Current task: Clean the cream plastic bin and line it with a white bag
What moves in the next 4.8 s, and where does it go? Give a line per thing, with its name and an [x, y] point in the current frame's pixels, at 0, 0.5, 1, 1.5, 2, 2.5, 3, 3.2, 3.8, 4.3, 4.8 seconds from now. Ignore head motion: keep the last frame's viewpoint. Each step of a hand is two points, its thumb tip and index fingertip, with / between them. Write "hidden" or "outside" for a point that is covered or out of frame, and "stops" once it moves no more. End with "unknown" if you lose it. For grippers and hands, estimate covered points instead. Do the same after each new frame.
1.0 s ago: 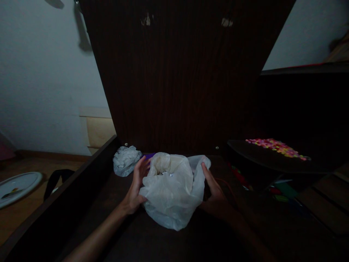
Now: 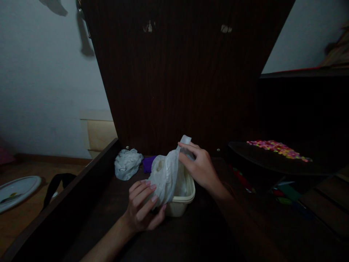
white plastic bag with paper scraps: [168, 175] [172, 173] [172, 168] [172, 165] [171, 162] [172, 167] [171, 169] [171, 169] [171, 159] [177, 148] [182, 149]
left hand: [161, 201]/[160, 204] [147, 193]/[144, 200] [142, 183]/[152, 170] [151, 165]/[140, 145] [148, 140]/[140, 136] [147, 149]/[144, 151] [148, 142]/[147, 155] [161, 154]/[157, 174] [160, 140]/[155, 135] [174, 148]/[169, 126] [190, 163]/[175, 147]
right hand: [176, 153]/[174, 145] [185, 147]/[182, 154] [189, 148]/[188, 152] [187, 154]/[184, 141] [190, 146]/[188, 148] [192, 150]/[193, 156] [198, 142]/[195, 151] [187, 158]/[188, 158] [184, 150]/[180, 143] [173, 152]/[176, 135] [192, 138]/[193, 135]

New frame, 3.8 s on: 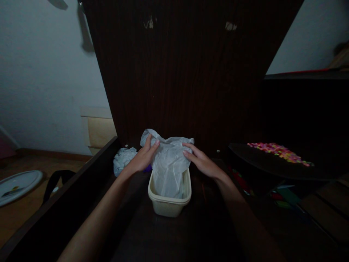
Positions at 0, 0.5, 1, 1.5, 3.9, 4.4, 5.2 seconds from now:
white plastic bag with paper scraps: [170, 160] [175, 150] [181, 150] [178, 147] [198, 154] [189, 158] [181, 168]
left hand: [158, 141]/[154, 135] [171, 151]/[168, 127] [188, 165]/[174, 148] [174, 161]/[172, 137] [183, 172]/[191, 164] [180, 162]/[180, 169] [184, 166]/[185, 160]
right hand: [182, 151]/[179, 144] [171, 154]/[175, 136] [191, 140]/[192, 136] [203, 136]/[195, 135] [215, 129]/[211, 129] [238, 135]/[241, 135] [193, 159]/[182, 152]

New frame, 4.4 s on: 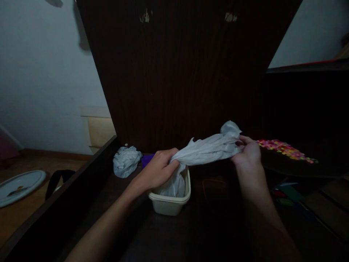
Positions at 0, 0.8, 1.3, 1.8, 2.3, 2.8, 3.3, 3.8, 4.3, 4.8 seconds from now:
white plastic bag with paper scraps: [188, 156] [180, 166] [182, 162] [184, 162] [186, 158] [185, 157] [184, 156] [178, 157] [179, 164] [181, 164]
left hand: [178, 161]/[178, 167] [183, 165]/[184, 158] [177, 166]/[186, 151] [190, 166]/[184, 174] [185, 164]/[177, 176] [181, 164]/[184, 155] [180, 161]/[175, 167] [177, 155]/[176, 161] [184, 169]/[179, 173] [181, 166]/[175, 176]
right hand: [238, 131]/[241, 131] [193, 157]/[181, 150] [193, 157]/[181, 153] [192, 151]/[189, 154] [209, 138]/[210, 143] [209, 144]/[204, 147] [217, 145]/[216, 148] [189, 164]/[180, 133] [190, 159]/[182, 159] [193, 164]/[190, 168]

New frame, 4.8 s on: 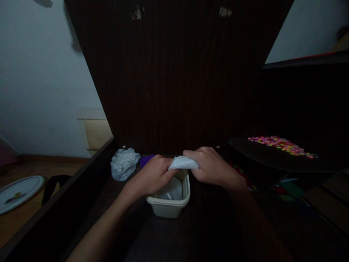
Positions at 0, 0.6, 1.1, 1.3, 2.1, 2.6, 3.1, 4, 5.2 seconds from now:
white plastic bag with paper scraps: [180, 165] [182, 167] [180, 164] [182, 160] [183, 156] [175, 162] [181, 161] [171, 195] [176, 177]
left hand: [179, 167]/[174, 178] [188, 176]/[180, 177] [178, 167]/[173, 177] [178, 165]/[171, 177] [177, 162]/[169, 175] [176, 165]/[172, 175] [176, 165]/[176, 167] [189, 171]/[179, 169] [172, 175]/[173, 187]
right hand: [192, 164]/[189, 168] [201, 163]/[202, 169] [197, 162]/[186, 163] [207, 155]/[196, 155] [208, 147]/[212, 154] [184, 169]/[166, 148] [188, 161]/[191, 170] [175, 149]/[163, 150] [180, 165]/[176, 150]

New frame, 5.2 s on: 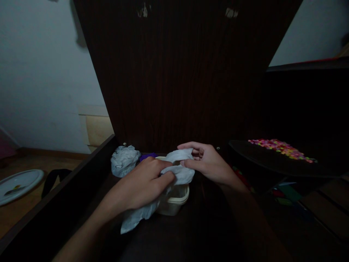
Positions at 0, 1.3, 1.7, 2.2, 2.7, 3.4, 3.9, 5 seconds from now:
white plastic bag with paper scraps: [176, 175] [173, 171] [171, 168] [172, 168] [172, 166] [174, 168] [169, 167] [174, 174]
left hand: [172, 172]/[173, 185] [157, 161]/[167, 160] [149, 151]/[153, 140] [167, 156]/[172, 147] [173, 151]/[171, 138] [167, 174]/[169, 161] [165, 153]/[152, 139] [173, 159]/[170, 148]
right hand: [181, 164]/[177, 149] [179, 165]/[174, 151] [173, 165]/[172, 153] [171, 162]/[170, 152] [174, 161]/[176, 147] [176, 170]/[179, 151] [179, 173]/[176, 163] [182, 168]/[171, 160]

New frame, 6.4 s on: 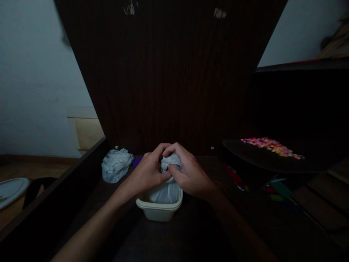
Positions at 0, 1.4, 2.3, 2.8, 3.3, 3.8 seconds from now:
left hand: [169, 170]/[175, 154] [169, 166]/[168, 148] [166, 162]/[169, 151] [166, 162]/[167, 154] [167, 163]/[167, 150] [164, 165]/[171, 156]
right hand: [173, 167]/[165, 159] [177, 160]/[173, 149] [172, 166]/[171, 142] [176, 162]/[172, 149] [175, 161]/[177, 149] [174, 169]/[171, 158]

